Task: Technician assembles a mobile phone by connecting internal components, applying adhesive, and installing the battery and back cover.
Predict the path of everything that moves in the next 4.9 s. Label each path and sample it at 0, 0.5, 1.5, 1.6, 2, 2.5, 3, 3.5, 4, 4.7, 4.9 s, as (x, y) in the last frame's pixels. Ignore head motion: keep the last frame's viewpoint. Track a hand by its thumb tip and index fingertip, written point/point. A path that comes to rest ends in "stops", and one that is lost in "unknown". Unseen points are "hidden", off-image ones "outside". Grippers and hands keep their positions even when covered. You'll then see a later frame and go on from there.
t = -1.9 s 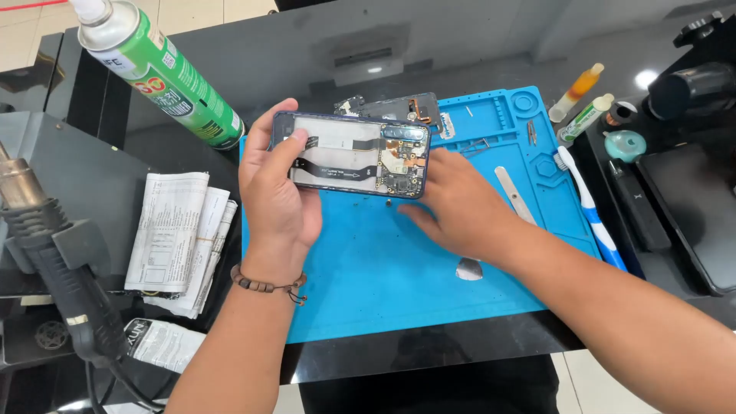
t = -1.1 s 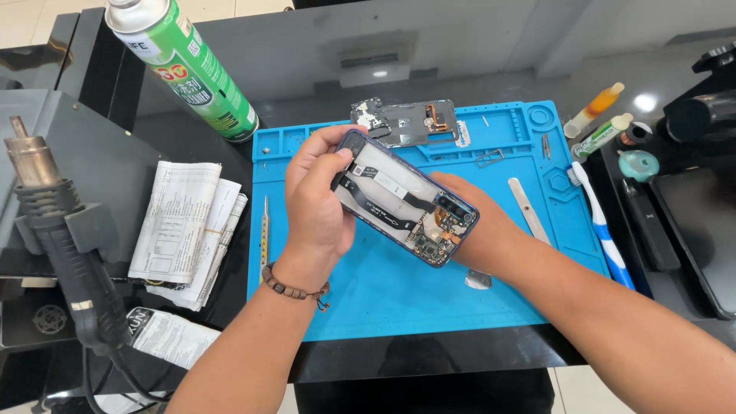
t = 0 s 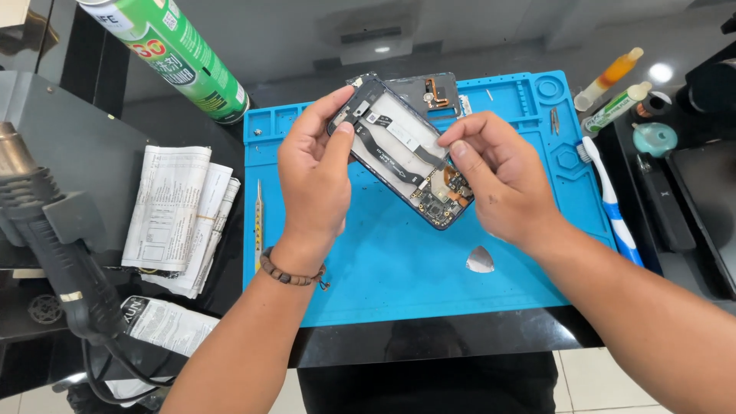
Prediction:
opened smartphone body: (401, 151) (409, 154) (418, 219) (420, 203) (409, 183) (401, 185) (397, 187) (403, 164) (408, 168) stops
phone motherboard: (444, 194) (460, 192) (456, 181) (442, 159) (415, 132) (411, 127) (411, 128) (399, 124) (403, 131) stops
tiny round metal phone component: hidden hidden hidden hidden (457, 121) (459, 130) (461, 137) (442, 144) (436, 145) stops
left hand: (340, 124)/(345, 86) (358, 125)/(345, 108) (423, 200)/(434, 180) (413, 188)/(418, 168) (400, 157)/(404, 115) (395, 152)/(395, 93) (397, 149)/(400, 96) (395, 149)/(367, 100) (403, 155)/(371, 110) stops
right hand: (458, 141)/(441, 137) (468, 135)/(454, 135) (480, 121)/(466, 118) (495, 111)/(480, 107) (463, 131)/(464, 125) (467, 135)/(464, 129) (463, 142)/(469, 143) (447, 141)/(455, 143) (443, 138)/(449, 144) (438, 141)/(443, 143) (441, 142)/(440, 141)

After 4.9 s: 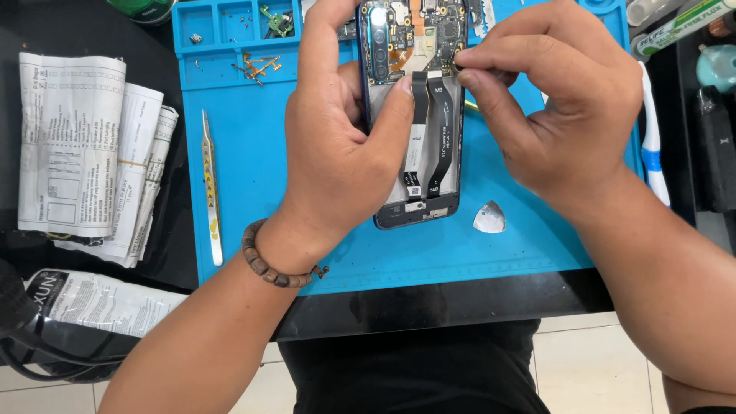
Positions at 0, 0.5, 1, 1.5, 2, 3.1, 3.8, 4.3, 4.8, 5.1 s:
opened smartphone body: (415, 106) (419, 112) (420, 111) (422, 109) (420, 116) (424, 115) (425, 115) (429, 115) (428, 108) (432, 109)
phone motherboard: (412, 40) (416, 42) (418, 40) (418, 46) (416, 60) (421, 57) (424, 61) (429, 57) (426, 44) (428, 43)
left hand: (407, 83)/(370, 4) (409, 84)/outside (411, 83)/outside (415, 87)/(379, 10) (409, 81)/(376, 5) (417, 85)/(361, 1) (421, 86)/(385, 20) (422, 92)/(384, 12) (420, 90)/(385, 4) (420, 88)/outside
right hand: (467, 59)/(465, 58) (462, 63)/(474, 60) (469, 63)/(477, 68) (475, 59)/(478, 66) (476, 61)/(483, 69) (456, 74)/(467, 71) (465, 67)/(475, 71) (466, 70)/(485, 47) (464, 72)/(488, 46) (474, 63)/(484, 51)

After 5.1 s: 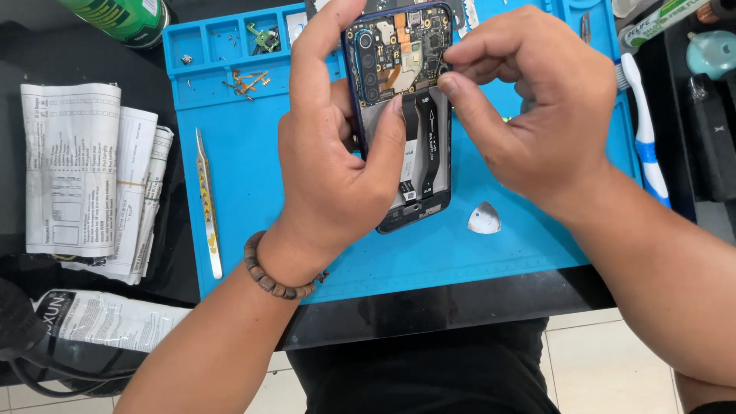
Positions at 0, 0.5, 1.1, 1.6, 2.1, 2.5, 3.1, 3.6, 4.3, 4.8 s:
opened smartphone body: (407, 117) (407, 118) (405, 92) (404, 93) (406, 98) (409, 98) (413, 97) (417, 96) (412, 98) (412, 101)
phone motherboard: (398, 54) (398, 53) (400, 47) (398, 45) (406, 48) (405, 48) (413, 51) (414, 52) (410, 54) (416, 59)
tiny round metal phone component: hidden (474, 56) (538, 7) (541, 3) (529, 16) (537, 10) (533, 9) (538, 5) (542, 7) (525, 13)
left hand: (395, 98)/(355, 13) (396, 96)/(356, 2) (397, 96)/(356, 4) (398, 96)/(355, 8) (403, 97)/(363, 4) (402, 96)/(363, 8) (403, 97)/(380, 7) (404, 94)/(396, 11) (404, 92)/(386, 13) (402, 90)/(407, 28)
right hand: (449, 69)/(458, 57) (492, 43)/(483, 56) (548, 11)/(534, 20) (551, 5)/(534, 17) (540, 22)/(523, 33) (547, 9)/(524, 18) (540, 5)/(524, 27) (545, 8)/(524, 30) (552, 4)/(520, 18) (532, 10)/(518, 29)

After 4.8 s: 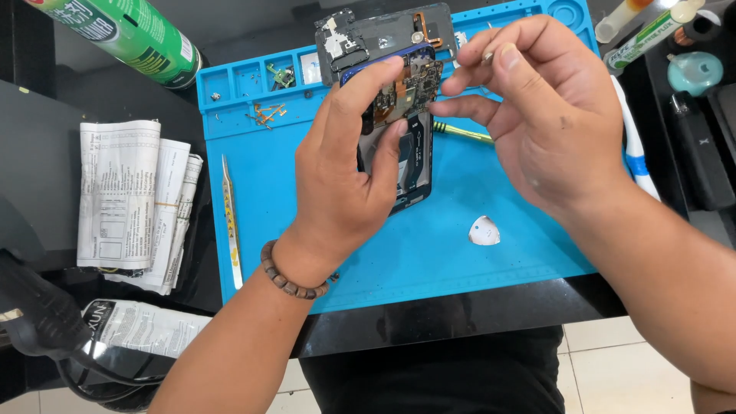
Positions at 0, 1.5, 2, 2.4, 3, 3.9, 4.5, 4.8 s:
opened smartphone body: (403, 129) (393, 132) (399, 149) (396, 170) (380, 212) (362, 236) (378, 259) (382, 258)
phone motherboard: (405, 94) (398, 152) (395, 132) (389, 123) (358, 165) (344, 215) (354, 256) (371, 257)
tiny round metal phone component: (489, 56) hidden hidden hidden hidden (416, 164) stops
left hand: (395, 120)/(394, 70) (380, 168)/(392, 137) (396, 141)/(390, 124) (393, 136)/(390, 130) (367, 185)/(366, 181) (350, 225)/(349, 216) (357, 272)/(357, 258) (374, 293)/(366, 261)
right hand: (498, 52)/(490, 67) (440, 117)/(448, 103) (438, 110)/(440, 90) (468, 78)/(454, 73) (420, 164)/(415, 168) (375, 332)/(392, 222) (405, 317)/(403, 238) (409, 315)/(403, 238)

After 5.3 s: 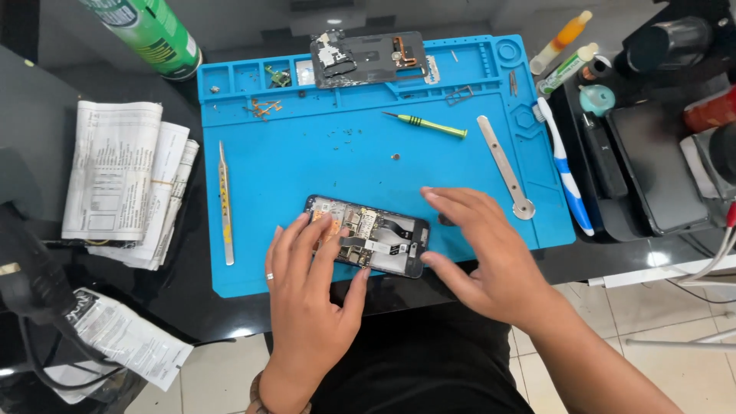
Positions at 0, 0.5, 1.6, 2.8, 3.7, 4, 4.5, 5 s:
T-7000 glue tube: (127, 337) (127, 337) (127, 337) (124, 320) (405, 152) (395, 167) (428, 92) (365, 135)
small white glue cap: hidden hidden hidden hidden (288, 261) (278, 264) (267, 268) (259, 271)
left hand: (365, 266)/(348, 230) (240, 256)/(231, 233) (319, 233)/(310, 219) (171, 385)/(172, 362) (302, 261)/(304, 242) (293, 256)/(311, 259) (253, 269)/(271, 268) (266, 274)/(270, 265)
right hand: (425, 255)/(425, 201) (443, 240)/(446, 204) (571, 244)/(566, 239) (636, 294)/(660, 291) (328, 179)/(327, 161) (327, 139)/(328, 184) (384, 51)/(371, 100) (295, 115)/(313, 146)

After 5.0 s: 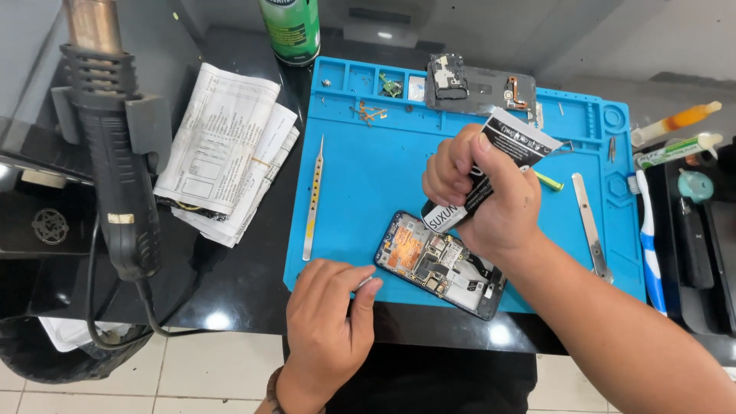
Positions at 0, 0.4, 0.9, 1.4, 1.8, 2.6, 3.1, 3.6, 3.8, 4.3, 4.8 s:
T-7000 glue tube: (489, 173) (480, 176) (483, 179) (486, 180) (483, 181) (483, 187) (602, 199) (561, 348) (563, 362) (580, 387) (606, 393)
small white glue cap: (365, 282) (368, 286) (372, 287) (375, 285) (380, 280) (390, 277) (372, 298) (438, 403) outside outside outside
left hand: (375, 288)/(372, 278) (380, 287)/(374, 279) (383, 285)/(377, 278) (386, 285)/(379, 280) (390, 283)/(383, 279) (400, 286)/(390, 277) (370, 305)/(376, 287) (439, 411)/(437, 396) outside outside outside
right hand: (471, 146)/(467, 177) (468, 145)/(463, 176) (466, 149)/(464, 182) (466, 152)/(463, 184) (465, 153)/(460, 184) (455, 163)/(456, 193) (702, 166)/(550, 137) (563, 351)/(519, 289) (574, 358)/(516, 303) (589, 379)/(519, 323) (594, 392)/(533, 326)

